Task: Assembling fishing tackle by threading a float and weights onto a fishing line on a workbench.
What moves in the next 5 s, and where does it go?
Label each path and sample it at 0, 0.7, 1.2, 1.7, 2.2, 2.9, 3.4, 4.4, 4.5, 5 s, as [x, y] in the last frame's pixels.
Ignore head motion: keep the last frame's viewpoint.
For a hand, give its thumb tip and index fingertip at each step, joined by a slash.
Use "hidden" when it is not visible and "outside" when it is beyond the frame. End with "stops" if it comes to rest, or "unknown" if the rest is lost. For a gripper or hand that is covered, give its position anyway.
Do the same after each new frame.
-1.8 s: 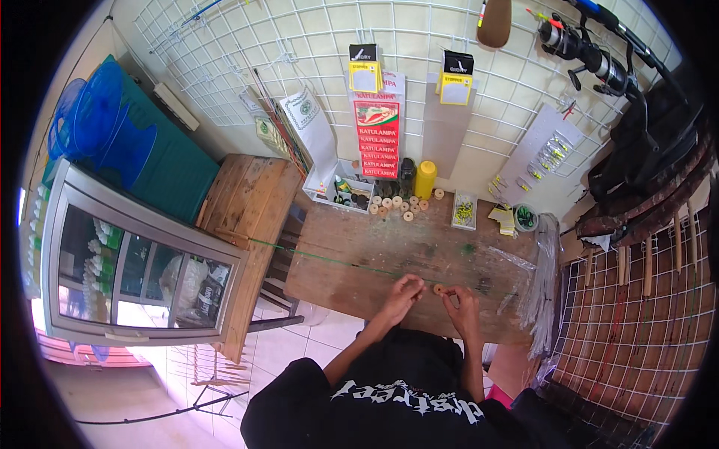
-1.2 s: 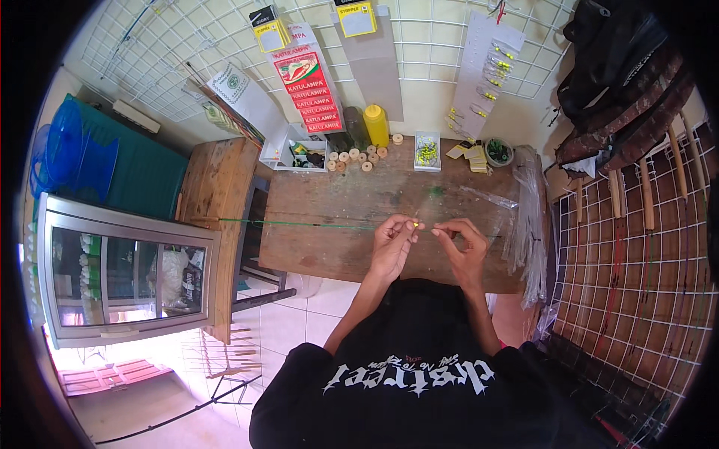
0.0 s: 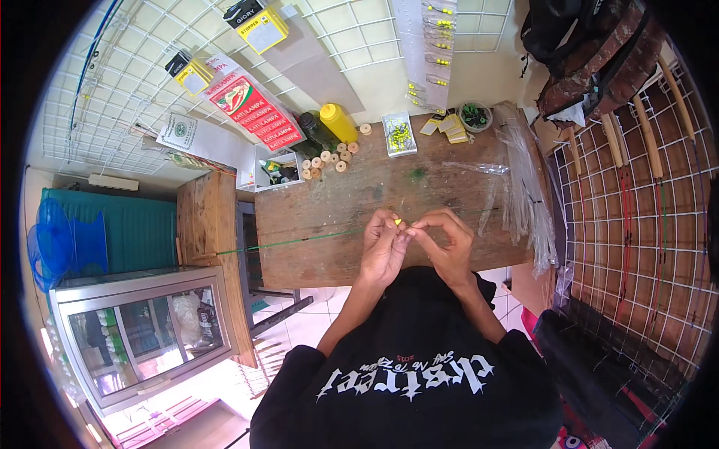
small yellow float: [398, 221] [401, 231] [402, 233] [401, 233] [406, 231] [422, 225] [434, 222] hidden hidden hidden
thin clear fishing line: [407, 229] [408, 234] [407, 237] [407, 237] [407, 233] [415, 234] [425, 219] [442, 211] [440, 211] [429, 195]
left hand: [390, 219]/[391, 222] [399, 233]/[394, 231] [400, 237]/[395, 234] [403, 237]/[395, 233] [405, 237]/[403, 230] [411, 235]/[411, 233] [418, 215]/[415, 215] [423, 202]/[422, 201] [420, 201]/[418, 200] [372, 177]/[374, 178]
right hand: [414, 232]/[419, 224] [412, 236]/[417, 230] [413, 239]/[417, 236] [412, 239]/[417, 236] [413, 236]/[414, 230] [419, 240]/[419, 234] [438, 234]/[441, 211] [467, 216]/[467, 206] [465, 216]/[464, 207] [486, 211]/[486, 204]

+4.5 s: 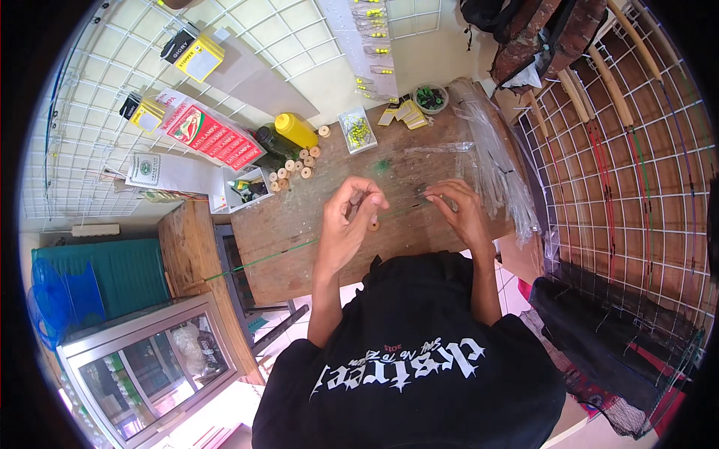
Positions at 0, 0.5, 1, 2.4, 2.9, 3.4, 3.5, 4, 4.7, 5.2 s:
thin clear fishing line: [404, 200] [393, 186] [409, 197] [445, 183] [443, 177] [442, 174] [440, 173] [425, 180] [409, 177] [443, 186]
left hand: [378, 195]/[377, 194] [329, 179]/[331, 180] [354, 210]/[346, 200] [428, 176]/[425, 177] [423, 177]/[420, 177] [423, 174]/[418, 175] [420, 173]/[416, 173] [387, 185]/[378, 186] [341, 176]/[350, 176] [424, 187]/[428, 187]
right hand: [433, 200]/[430, 191] [457, 190]/[455, 184] [463, 189]/[462, 182] [464, 187]/[462, 187] [468, 174]/[467, 174] [461, 176]/[464, 171] [459, 177]/[462, 170] [462, 182]/[463, 177] [464, 182]/[467, 181] [457, 186]/[459, 184]

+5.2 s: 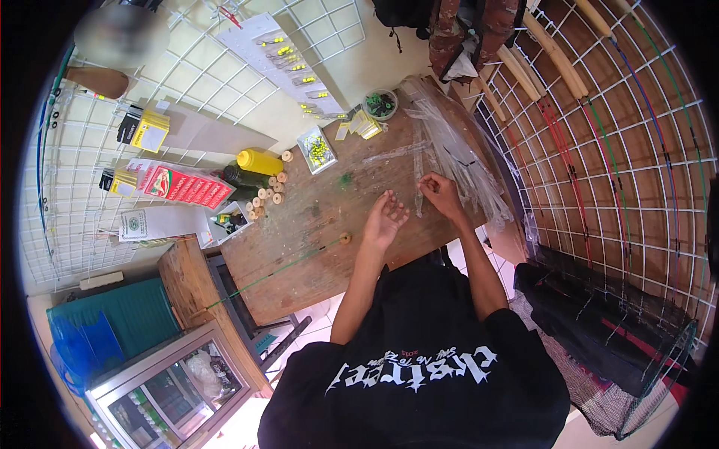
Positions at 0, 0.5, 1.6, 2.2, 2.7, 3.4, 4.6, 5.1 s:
thin clear fishing line: [406, 189] [398, 182] [409, 197] [414, 199] [417, 200] [410, 195] [420, 197] [421, 197]
left hand: [386, 194]/[390, 193] [363, 185]/[367, 182] [403, 192]/[408, 190] [399, 189]/[405, 183] [409, 209]/[400, 200] [398, 198]/[394, 191] [419, 200]/[419, 191] [417, 198]/[417, 194]
right hand: [421, 186]/[423, 183] [426, 184]/[421, 182] [408, 204]/[409, 202] [419, 201]/[419, 198] [426, 195]/[427, 190] stops

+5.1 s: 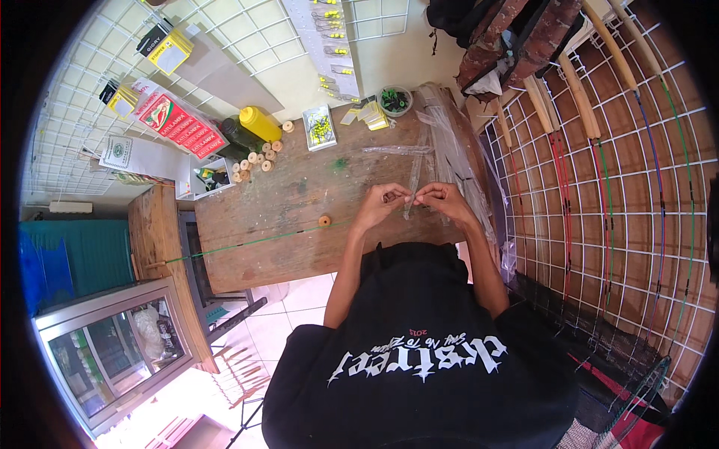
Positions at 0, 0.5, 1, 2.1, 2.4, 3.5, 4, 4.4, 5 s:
left hand: [408, 199]/[409, 195] [409, 204]/[408, 199] [408, 199]/[411, 196] [404, 191]/[404, 199] [400, 186]/[399, 194] [406, 161]/[401, 177] [402, 168]/[396, 168] [411, 185]/[410, 184] [411, 196]/[408, 194]

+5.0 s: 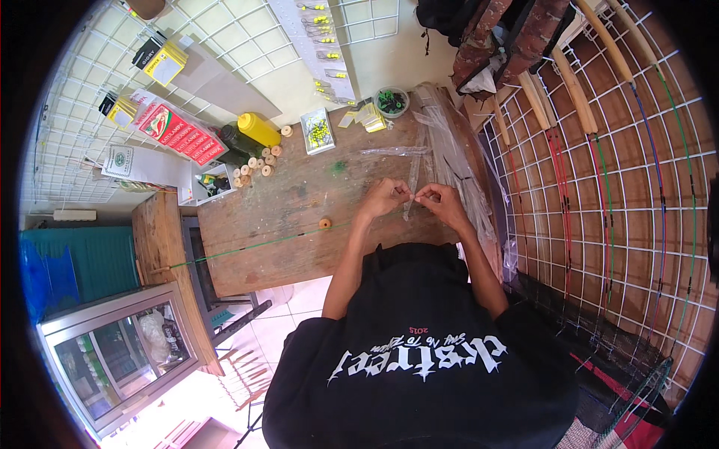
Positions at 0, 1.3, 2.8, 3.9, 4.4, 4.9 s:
small yellow float: hidden hidden hidden [371, 199] [381, 193] [392, 185]
thin clear fishing line: [413, 196] [417, 201] [410, 192] [401, 185] [401, 173] [400, 176]
left hand: [410, 197]/[407, 195] [414, 203]/[412, 194] [401, 181]/[399, 180] [373, 172]/[369, 174] [397, 165]/[392, 167] [397, 161]/[393, 161]
right hand: [419, 200]/[420, 196] [423, 198]/[422, 199] [423, 191]/[422, 193] [434, 197]/[434, 196] [422, 193]/[418, 177] [408, 185]/[405, 185]

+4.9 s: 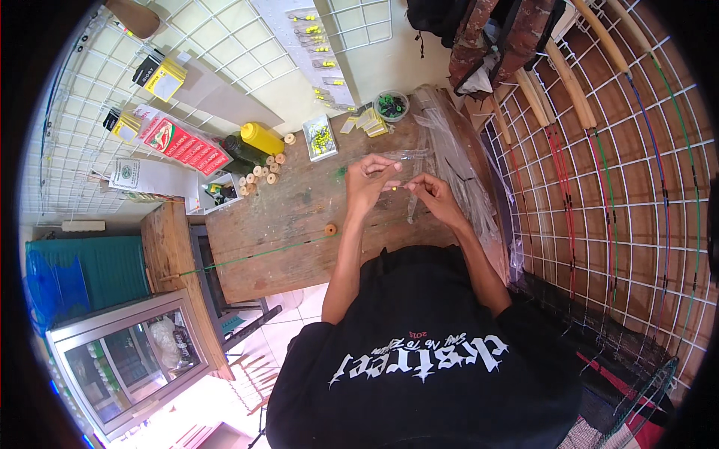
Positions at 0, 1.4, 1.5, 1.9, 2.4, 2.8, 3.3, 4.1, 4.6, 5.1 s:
small yellow float: [394, 189] [414, 189] [416, 189] [418, 188] [420, 187] [421, 187] [422, 185] hidden hidden hidden
thin clear fishing line: [401, 180] [418, 178] [421, 179] [415, 178] [404, 172] [401, 169] [398, 169] [429, 187] [414, 202] [392, 220]
left hand: [397, 166]/[394, 165] [420, 169]/[416, 167] [425, 170]/[420, 168] [412, 162]/[408, 161] [385, 153]/[384, 152] [373, 150]/[370, 150] [369, 151]/[366, 152] [418, 190]/[415, 189] [408, 200]/[406, 198] [364, 234]/[353, 222]
right hand: [410, 188]/[407, 189] [421, 194]/[419, 179] [420, 194]/[418, 181] [421, 191]/[415, 190] [425, 194]/[416, 191] [430, 192]/[424, 188] [433, 192]/[426, 191] [456, 198]/[447, 173] [422, 205]/[419, 204] [395, 220]/[397, 218]

